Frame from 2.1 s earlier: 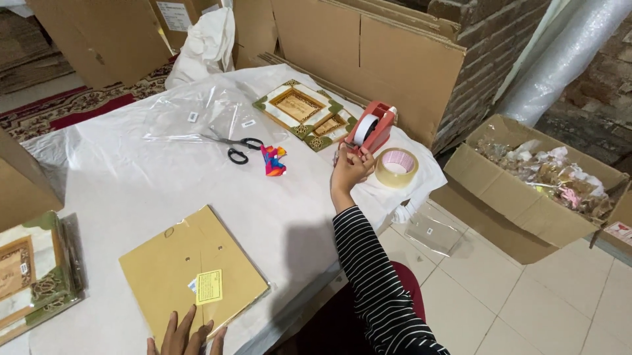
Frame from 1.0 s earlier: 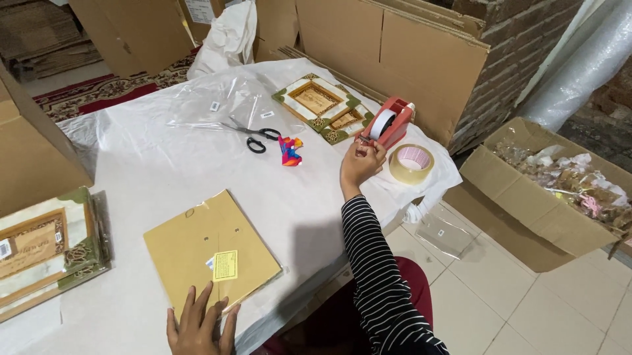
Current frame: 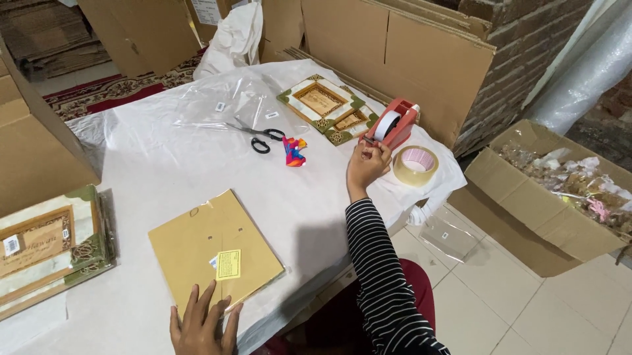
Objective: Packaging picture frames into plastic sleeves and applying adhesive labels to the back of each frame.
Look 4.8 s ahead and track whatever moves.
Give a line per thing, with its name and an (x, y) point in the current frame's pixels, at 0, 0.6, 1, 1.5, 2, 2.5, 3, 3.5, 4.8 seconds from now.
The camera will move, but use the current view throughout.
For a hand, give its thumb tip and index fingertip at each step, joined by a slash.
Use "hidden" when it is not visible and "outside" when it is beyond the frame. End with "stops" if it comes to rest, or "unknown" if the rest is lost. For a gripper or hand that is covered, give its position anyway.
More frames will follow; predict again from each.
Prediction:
strip of clear tape: hidden hidden hidden (371, 142) (365, 141) (332, 152) (328, 154) (306, 166) (280, 265)
right hand: (363, 142)/(362, 152) (366, 144)/(367, 149) (368, 145)/(369, 146) (364, 146)/(364, 151) (359, 143)/(359, 144) (328, 152)/(326, 150) (324, 154)/(323, 152) (302, 168)/(310, 150) (275, 275)/(275, 271)

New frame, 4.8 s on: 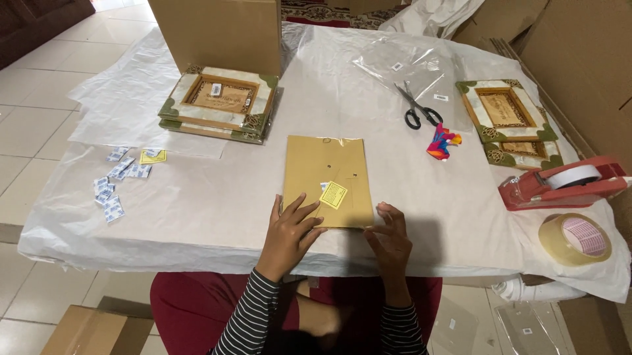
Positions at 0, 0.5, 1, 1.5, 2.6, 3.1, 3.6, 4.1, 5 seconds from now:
strip of clear tape: (373, 228) (338, 245) (332, 236) (329, 229) (327, 226) (328, 230) (332, 233) (333, 235) hidden
right hand: (365, 232)/(367, 229) (338, 250)/(341, 251) (327, 237)/(333, 240) (328, 231)/(333, 234) (328, 229)/(331, 230) (330, 234)/(330, 235) (332, 238)/(332, 240) (337, 241)/(337, 245) (333, 235)/(332, 239)

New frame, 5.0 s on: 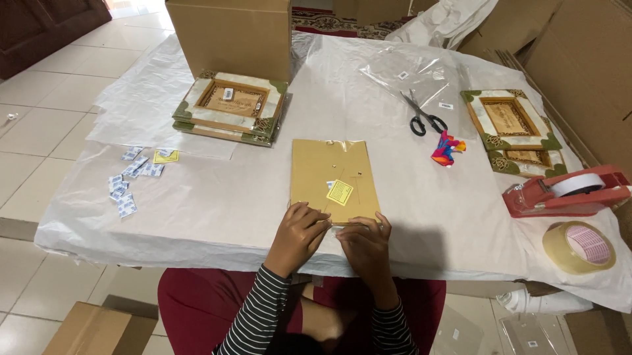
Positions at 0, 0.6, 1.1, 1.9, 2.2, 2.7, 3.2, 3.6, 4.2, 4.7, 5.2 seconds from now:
right hand: (338, 235)/(337, 239) (342, 235)/(348, 232) (343, 234)/(352, 230) (343, 230)/(354, 214) (339, 233)/(345, 215) (340, 229)/(340, 223) (341, 227)/(339, 221) (341, 228)/(340, 221) (340, 226)/(339, 224) (344, 228)/(347, 221) (341, 226)/(342, 225)

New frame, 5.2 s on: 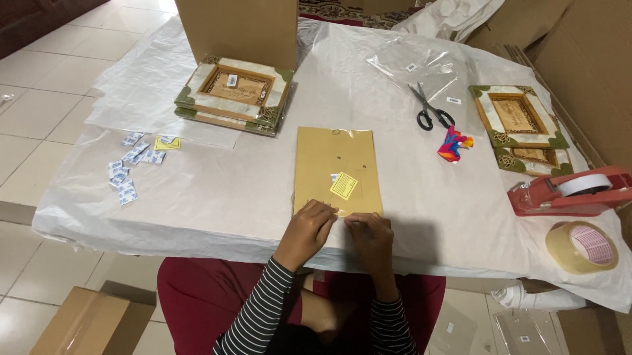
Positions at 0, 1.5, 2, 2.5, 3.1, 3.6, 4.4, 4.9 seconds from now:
right hand: (346, 220)/(348, 219) (342, 221)/(345, 214) (341, 222)/(356, 201) (341, 221)/(353, 207) (345, 218)/(358, 209) (339, 216)/(357, 208) (345, 212)/(360, 202) (341, 205)/(353, 193)

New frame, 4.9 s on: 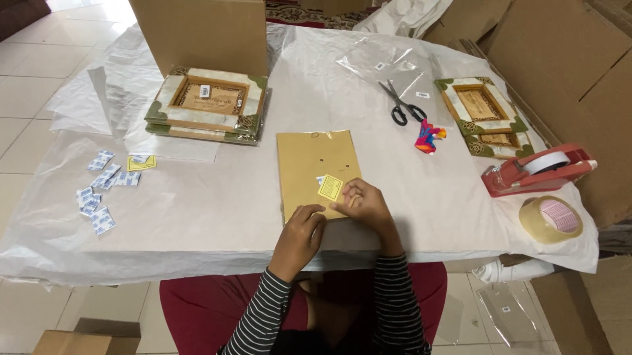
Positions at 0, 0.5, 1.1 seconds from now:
picture frame with tan backing in a clear sleeve: (320, 176) (318, 175) (308, 84)
left hand: (323, 222)/(325, 223) (327, 226)/(309, 198) (328, 225)/(301, 190)
right hand: (334, 208)/(343, 194) (341, 180)/(356, 183) (335, 129)/(338, 119)

